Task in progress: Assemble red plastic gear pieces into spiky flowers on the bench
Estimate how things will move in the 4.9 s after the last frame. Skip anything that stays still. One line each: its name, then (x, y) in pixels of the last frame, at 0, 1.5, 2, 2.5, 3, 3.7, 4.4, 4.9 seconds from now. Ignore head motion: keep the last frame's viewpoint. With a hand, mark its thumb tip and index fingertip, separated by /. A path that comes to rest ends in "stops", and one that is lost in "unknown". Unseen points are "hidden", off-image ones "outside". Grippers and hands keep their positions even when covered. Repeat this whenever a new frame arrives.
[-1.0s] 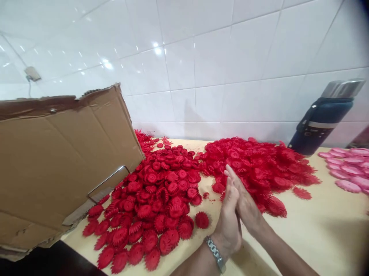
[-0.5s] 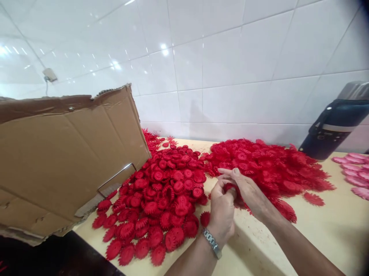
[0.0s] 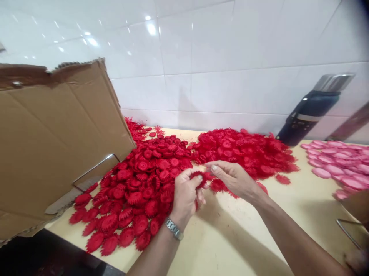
red spiky plastic flower piece: (199, 179) (221, 196) (225, 196) hidden hidden hidden hidden hidden
left hand: (205, 176)/(204, 175) (228, 190)/(233, 189) (228, 195)/(231, 185) (193, 170)/(206, 163) (203, 168)/(214, 157) (197, 164)/(202, 151) (200, 166)/(202, 155) (195, 166)/(206, 157)
right hand: (211, 169)/(203, 169) (220, 197)/(226, 199) (229, 187)/(227, 192) (202, 178)/(193, 165) (211, 162)/(208, 147) (213, 163)/(207, 152) (217, 173)/(211, 156) (205, 173)/(203, 156)

